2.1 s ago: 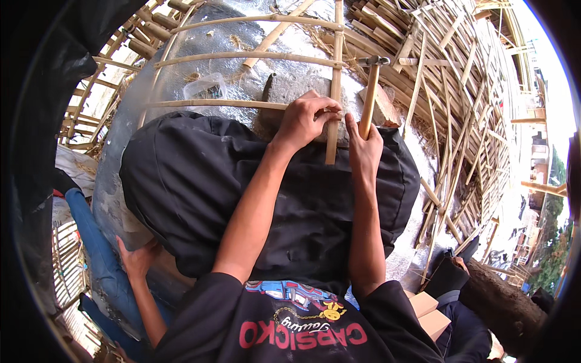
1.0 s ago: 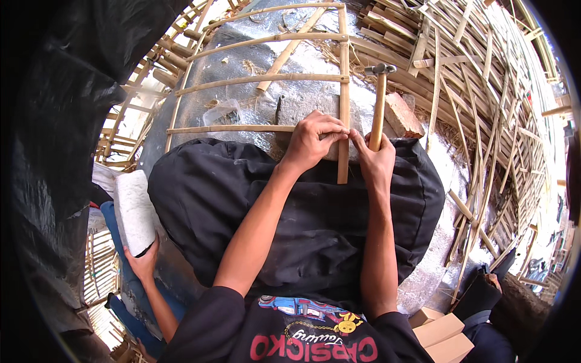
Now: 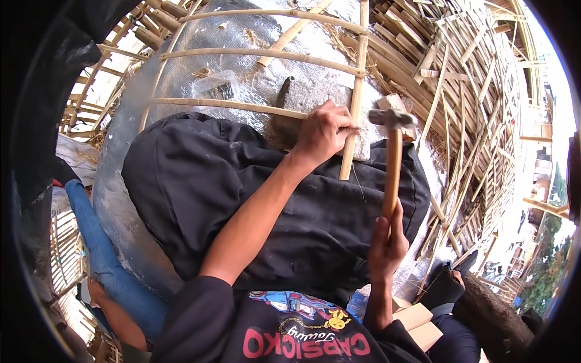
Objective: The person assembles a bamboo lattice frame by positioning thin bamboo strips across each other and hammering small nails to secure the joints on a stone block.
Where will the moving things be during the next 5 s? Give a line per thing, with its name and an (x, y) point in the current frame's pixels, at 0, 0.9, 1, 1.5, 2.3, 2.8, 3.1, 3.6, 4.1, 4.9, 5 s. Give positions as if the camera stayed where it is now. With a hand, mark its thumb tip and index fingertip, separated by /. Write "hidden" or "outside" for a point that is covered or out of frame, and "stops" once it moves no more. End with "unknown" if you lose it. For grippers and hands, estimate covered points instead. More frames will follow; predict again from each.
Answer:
hammer with wooden handle: (394, 165) (394, 170) (384, 173) (402, 173) (399, 169) (393, 172) (383, 174) (409, 176) (376, 165) (392, 167) (384, 167)
right hand: (381, 220)/(398, 198) (380, 224)/(398, 206) (376, 224)/(391, 204) (383, 224)/(402, 204) (385, 219)/(403, 201) (378, 229)/(398, 208) (373, 227)/(393, 206) (377, 225)/(399, 206) (370, 219)/(387, 199) stops

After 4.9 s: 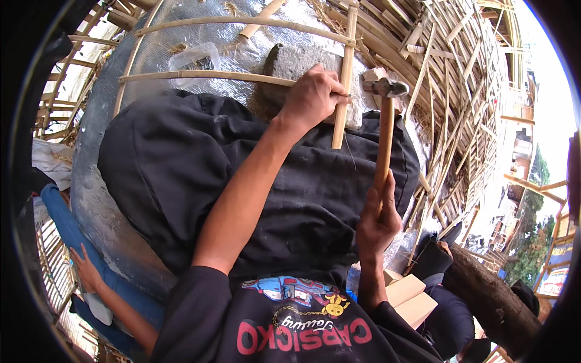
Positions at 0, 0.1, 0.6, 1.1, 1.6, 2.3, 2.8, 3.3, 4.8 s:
hammer with wooden handle: (385, 138) (376, 139) (422, 134) (373, 135) (376, 131) (373, 74) (367, 73) stops
left hand: (348, 100)/(346, 94) (347, 100)/(347, 93) (345, 96)/(343, 92) (346, 96)/(343, 91) (343, 95)/(342, 92) (334, 98)/(337, 89) (337, 101)/(342, 88) (312, 108)/(327, 101) (308, 173)/(299, 151)
right hand: (371, 195)/(390, 172) (366, 193)/(383, 171) (390, 198)/(414, 177) (375, 194)/(389, 170) (366, 173)/(379, 158) (349, 93)/(357, 103) stops

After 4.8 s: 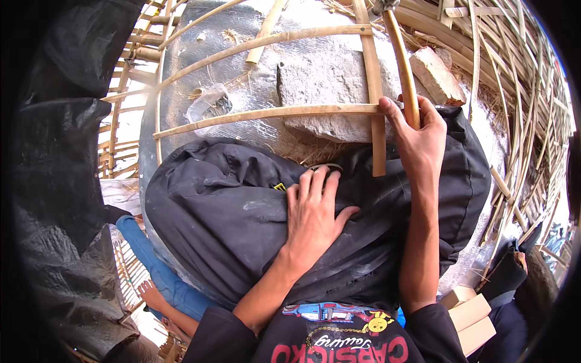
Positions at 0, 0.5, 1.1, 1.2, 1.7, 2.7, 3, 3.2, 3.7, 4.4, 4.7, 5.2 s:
left hand: (353, 203)/(340, 180) (351, 207)/(341, 201) (335, 206)/(321, 170) (333, 206)/(316, 170) (321, 228)/(310, 202) (331, 213)/(323, 214) (328, 210)/(326, 191) (332, 205)/(332, 188) (337, 194)/(331, 169) (339, 206)/(335, 183) (359, 236)/(344, 214) (363, 235)/(328, 183)

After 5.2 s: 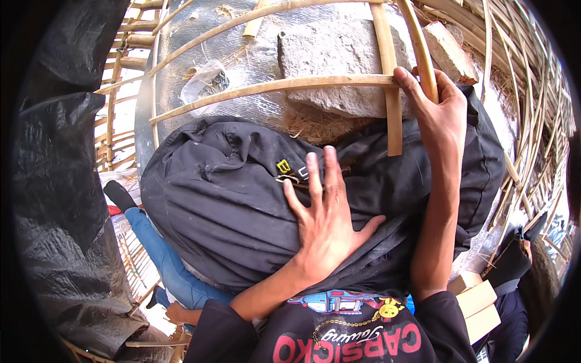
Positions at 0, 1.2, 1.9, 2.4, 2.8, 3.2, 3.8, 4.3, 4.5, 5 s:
left hand: (375, 217)/(338, 162) (336, 196)/(319, 139) (341, 199)/(333, 156) (331, 187)/(328, 174) (340, 205)/(329, 196) (346, 208)/(339, 198) (348, 212)/(348, 184) (332, 190)/(329, 153) (212, 94)/(207, 84) (212, 94)/(206, 84)

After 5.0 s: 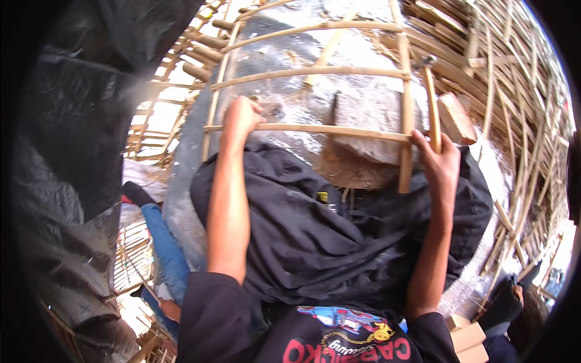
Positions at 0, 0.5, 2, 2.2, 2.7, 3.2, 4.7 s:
left hand: (263, 124)/(259, 114) (272, 117)/(271, 109) (402, 130)/(403, 121) (405, 131)/(406, 123) (406, 133)/(407, 125) (406, 130)/(407, 124) (405, 133)/(402, 123)

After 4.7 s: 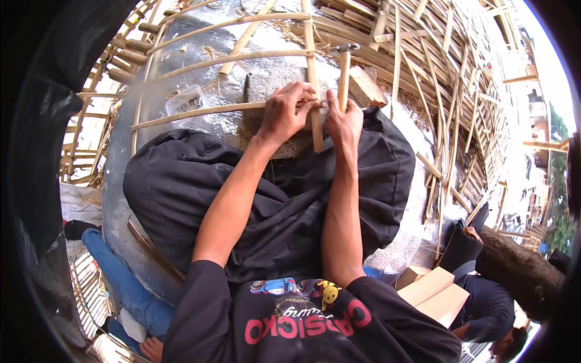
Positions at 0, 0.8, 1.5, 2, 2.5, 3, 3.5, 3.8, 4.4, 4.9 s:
hammer with wooden handle: (344, 78) (340, 98) (344, 114) stops
long knife with dark blade: hidden hidden hidden hidden (419, 196) (308, 129) (151, 173) (149, 227) (143, 229) (125, 268)
left hand: (315, 102)/(311, 93) (313, 101)/(312, 86) (316, 105)/(320, 92) (321, 103)/(321, 91) (321, 102)/(322, 89) (321, 102)/(318, 89) (320, 102)/(319, 93) (318, 104)/(316, 92) (319, 104)/(319, 95) (316, 105)/(317, 97)
right hand: (329, 93)/(333, 105) (335, 122)/(345, 119) (446, 179)/(448, 187) (442, 188)/(434, 198) (436, 196)/(429, 200) (325, 175)/(303, 182) (198, 215)/(198, 189) (185, 238)/(185, 225) (182, 241)/(184, 226) (263, 165)/(270, 143)

